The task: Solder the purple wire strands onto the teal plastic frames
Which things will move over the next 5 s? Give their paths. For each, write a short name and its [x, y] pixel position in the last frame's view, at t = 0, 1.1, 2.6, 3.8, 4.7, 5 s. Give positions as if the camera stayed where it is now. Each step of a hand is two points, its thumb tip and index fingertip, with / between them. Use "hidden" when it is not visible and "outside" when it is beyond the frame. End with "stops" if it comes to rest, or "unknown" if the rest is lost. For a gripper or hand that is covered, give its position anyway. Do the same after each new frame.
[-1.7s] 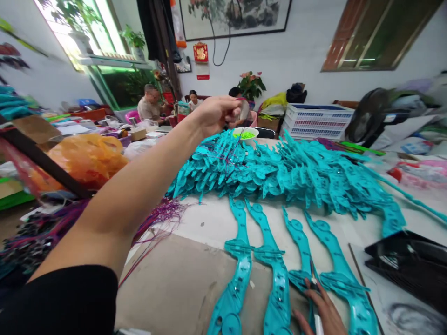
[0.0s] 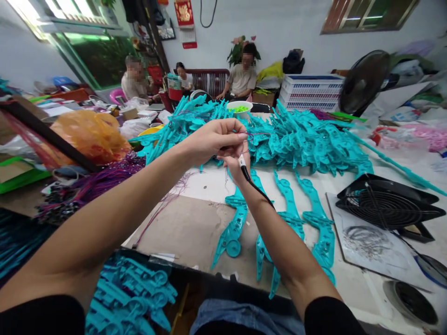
white soldering iron: hidden [221, 165] [308, 222] [277, 247] [269, 253] [268, 253]
purple wire strand: [246, 140] [205, 159] [242, 204] [238, 192] stops
left hand: [245, 134]/[241, 132] [201, 158]/[198, 159] [213, 198]/[215, 203] [234, 217]/[232, 219] stops

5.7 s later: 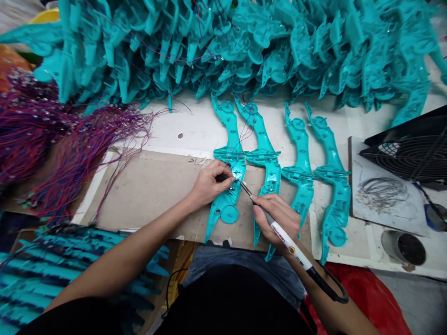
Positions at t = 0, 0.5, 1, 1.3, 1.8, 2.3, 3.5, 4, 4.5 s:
white soldering iron: [285, 237] [297, 242] [422, 304] [435, 304] [438, 287] [403, 283] [283, 263] [286, 260] [306, 221]
purple wire strand: [237, 147] [238, 144] [245, 153] [250, 154] [249, 158] [237, 161] [234, 158] stops
left hand: [234, 177]/[232, 179] [234, 178]/[232, 180] [235, 188]/[233, 187] [237, 195]/[235, 192] [235, 194]/[231, 193] [222, 171]/[221, 168] [227, 196]/[227, 198] stops
right hand: [257, 206]/[250, 199] [268, 208]/[263, 198] [397, 251]/[390, 238] [419, 255]/[410, 245] [415, 243]/[403, 235] [366, 231]/[359, 218] [252, 228]/[248, 223] [257, 226]/[252, 220] [282, 195]/[281, 182]

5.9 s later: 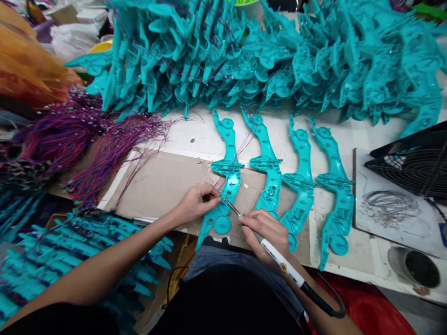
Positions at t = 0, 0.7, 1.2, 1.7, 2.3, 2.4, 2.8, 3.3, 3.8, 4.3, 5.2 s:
white soldering iron: [274, 253] [284, 253] [301, 240] [296, 214] [300, 207] [298, 206] [289, 197] [285, 198] [302, 193] [304, 191] [426, 245]
purple wire strand: [232, 164] [232, 164] [232, 165] [237, 155] [224, 134] [224, 142] [225, 173] stops
left hand: [220, 198]/[217, 201] [219, 198]/[217, 201] [218, 199]/[217, 202] [236, 156]/[231, 149] [226, 128]/[228, 131] [225, 136]/[227, 139] [225, 176]/[219, 161] [216, 221]/[216, 191] [116, 34]/outside outside unknown
right hand: [245, 226]/[238, 221] [256, 222]/[248, 215] [271, 210]/[265, 201] [276, 190]/[276, 177] [283, 186]/[282, 173] [282, 185]/[281, 171] [274, 181]/[272, 167] [275, 181]/[274, 167] [288, 184]/[294, 164] [290, 183]/[297, 164] [403, 191]/[405, 166]

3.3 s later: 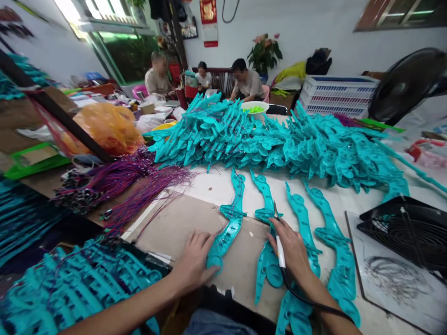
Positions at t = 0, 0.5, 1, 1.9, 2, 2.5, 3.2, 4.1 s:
white soldering iron: [280, 249] [293, 244] [294, 242] [371, 286] [376, 289] [413, 265] [276, 220] [287, 264]
purple wire strand: hidden hidden [198, 112] [269, 126] [277, 119] [349, 205] [264, 229] [270, 229]
left hand: [217, 269]/[220, 236] [178, 130]/[174, 114] [188, 113]/[191, 116] [260, 111]/[259, 114] [277, 114]/[273, 124] [357, 181]/[351, 172] [261, 237]/[260, 243] [265, 246]/[261, 244]
right hand: [270, 232]/[269, 219] [281, 235]/[285, 218] [282, 234]/[286, 217] [344, 240]/[342, 224] [356, 242]/[354, 225] [340, 222]/[357, 194] [263, 210]/[256, 206] [267, 245]/[265, 231]

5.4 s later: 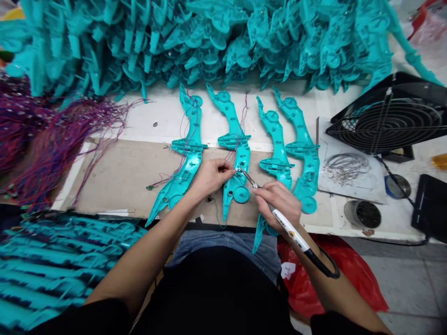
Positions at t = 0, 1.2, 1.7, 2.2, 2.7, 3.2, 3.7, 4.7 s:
white soldering iron: [288, 227] [306, 235] [305, 243] [259, 218] [269, 208] [306, 212] [294, 209] [299, 212]
purple wire strand: [237, 144] [231, 147] [231, 147] [228, 157] [237, 141] [241, 133] stops
left hand: [237, 171]/[234, 172] [223, 213]/[220, 208] [221, 226]/[220, 226] [215, 203]/[215, 207] [238, 186]/[241, 187] [243, 163]/[242, 167] stops
right hand: [257, 197]/[249, 191] [274, 200]/[268, 194] [267, 215]/[264, 202] [230, 200]/[227, 187] [247, 186]/[237, 178] [276, 183]/[271, 178] [266, 183]/[260, 177] [271, 185]/[266, 177]

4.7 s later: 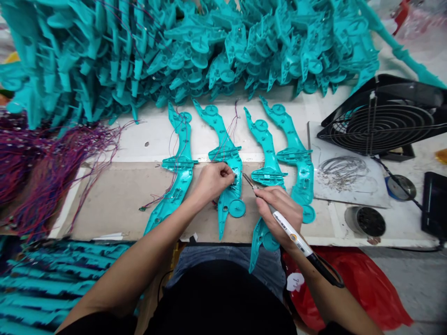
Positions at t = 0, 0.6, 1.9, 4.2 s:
white soldering iron: [288, 229] [301, 217] [243, 156] [261, 184]
teal plastic frame: [229, 156] [229, 156] [210, 184] hidden
teal plastic frame: [271, 177] [271, 177] [271, 177] [253, 170]
purple wire strand: [228, 146] [226, 147] [203, 180] hidden
left hand: [230, 176]/[232, 178] [215, 170]/[207, 153] [200, 239]/[204, 200] unknown
right hand: [258, 199]/[252, 192] [275, 189]/[274, 179] [233, 150]/[223, 140] [247, 181]/[249, 169]

